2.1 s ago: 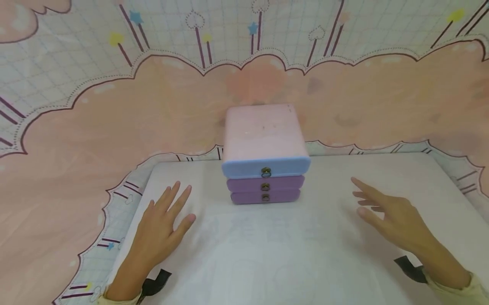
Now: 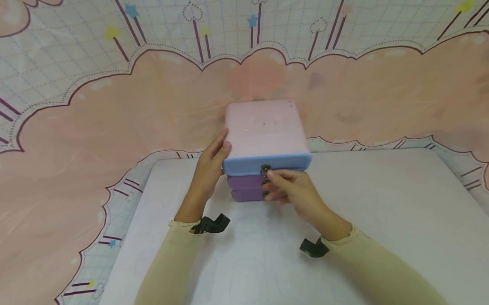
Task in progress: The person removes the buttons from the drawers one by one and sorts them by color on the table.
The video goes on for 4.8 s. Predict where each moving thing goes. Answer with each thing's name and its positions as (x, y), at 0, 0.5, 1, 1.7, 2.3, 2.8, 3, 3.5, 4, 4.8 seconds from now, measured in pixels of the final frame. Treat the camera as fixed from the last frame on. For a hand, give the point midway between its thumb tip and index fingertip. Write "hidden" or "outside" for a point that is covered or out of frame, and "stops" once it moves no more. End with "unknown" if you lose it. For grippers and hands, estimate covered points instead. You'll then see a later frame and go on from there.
light blue plastic drawer: (267, 164) (267, 165) (266, 168) (269, 173) (269, 181) (270, 185) (271, 187) stops
right hand: (261, 175) (258, 177) (260, 181) (263, 191) (265, 204) (265, 214) (265, 219) (265, 226) (267, 226) (281, 224)

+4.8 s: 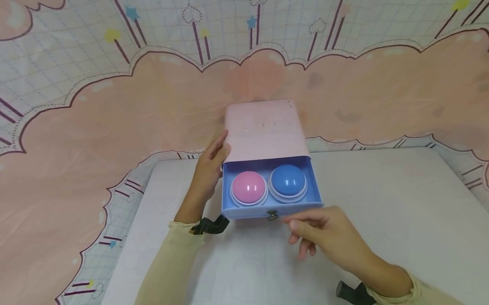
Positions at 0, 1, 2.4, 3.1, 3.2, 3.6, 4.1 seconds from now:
pink dome button: (249, 188) (249, 188) (247, 188) (247, 186) (248, 186) (252, 184) (267, 178)
right hand: (281, 224) (248, 174) (235, 189) (236, 187) (237, 186) (240, 183) (255, 178)

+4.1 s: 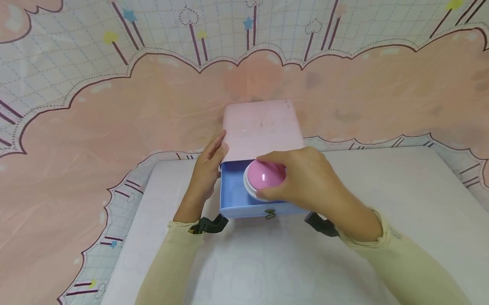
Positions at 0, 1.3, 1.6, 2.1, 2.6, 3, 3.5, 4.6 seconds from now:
pink dome button: (264, 178) (321, 162) (330, 160) (333, 164) (326, 176) (322, 181) (319, 188) (319, 190)
right hand: (252, 178) (310, 159) (319, 154) (322, 162) (316, 173) (313, 179) (312, 185) (313, 186)

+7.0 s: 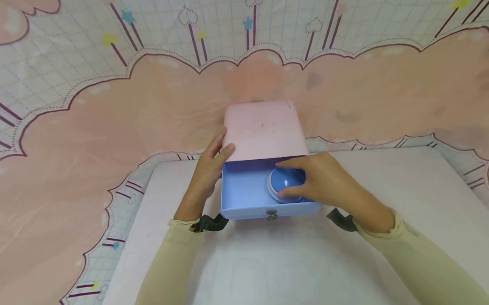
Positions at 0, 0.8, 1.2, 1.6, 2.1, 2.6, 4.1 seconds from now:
blue dome button: (287, 183) (284, 184) (286, 184) (290, 182) (297, 175) (317, 168) (342, 194)
right hand: (273, 183) (272, 185) (273, 183) (277, 180) (284, 172) (303, 164) (332, 189)

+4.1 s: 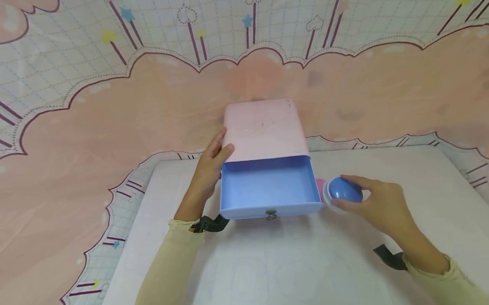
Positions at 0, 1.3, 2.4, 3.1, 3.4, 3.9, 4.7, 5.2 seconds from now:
light blue plastic drawer: (270, 190) (270, 190) (270, 190) (270, 190) (270, 190) (270, 190) (269, 185) (266, 179)
blue dome button: (343, 193) (334, 221) (328, 219) stops
right hand: (332, 188) (322, 217) (317, 215) (323, 207) (324, 199) (315, 202) (308, 197) (303, 184)

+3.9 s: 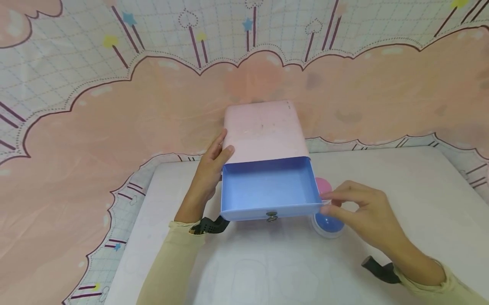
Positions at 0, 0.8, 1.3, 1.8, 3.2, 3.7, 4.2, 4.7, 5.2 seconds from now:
light blue plastic drawer: (270, 191) (270, 186) (267, 180) (267, 178) (267, 178) (267, 174) (267, 170) (265, 167) (266, 166)
right hand: (316, 203) (308, 198) (304, 184) (305, 175) (259, 195) (260, 187) (260, 180) (258, 175) (257, 173)

